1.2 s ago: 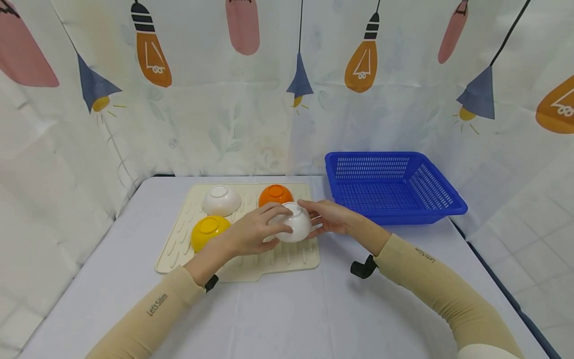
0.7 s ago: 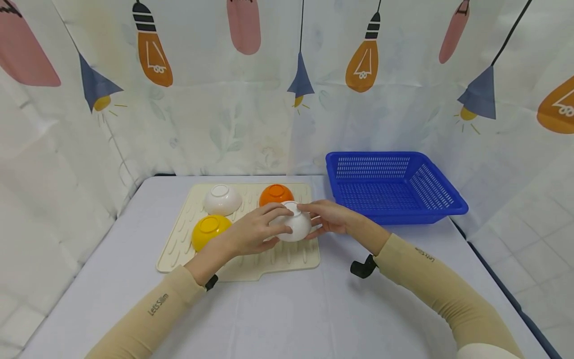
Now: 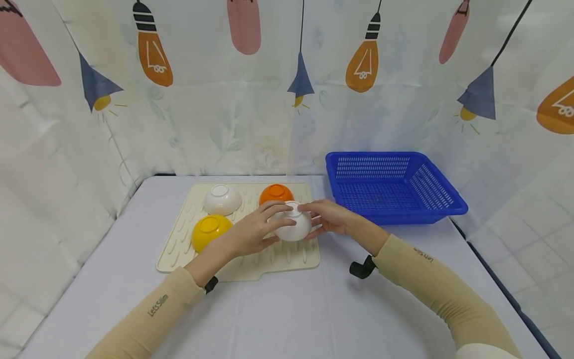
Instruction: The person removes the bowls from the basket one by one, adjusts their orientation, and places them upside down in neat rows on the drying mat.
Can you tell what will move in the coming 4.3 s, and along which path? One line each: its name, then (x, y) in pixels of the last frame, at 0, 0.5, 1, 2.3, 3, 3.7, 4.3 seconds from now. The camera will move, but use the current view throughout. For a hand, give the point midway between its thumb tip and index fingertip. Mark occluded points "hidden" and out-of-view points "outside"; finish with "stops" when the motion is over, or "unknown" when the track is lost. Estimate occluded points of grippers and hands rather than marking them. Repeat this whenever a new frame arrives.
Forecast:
white bowl: (291, 221) (290, 221) (288, 220) (285, 213) (283, 217) (279, 226) (278, 233)
left hand: (277, 234) (279, 225) (278, 223) (271, 217) (270, 222) (265, 230) (265, 239)
right hand: (288, 212) (287, 211) (286, 210) (285, 212) (280, 221) (274, 229) (274, 237)

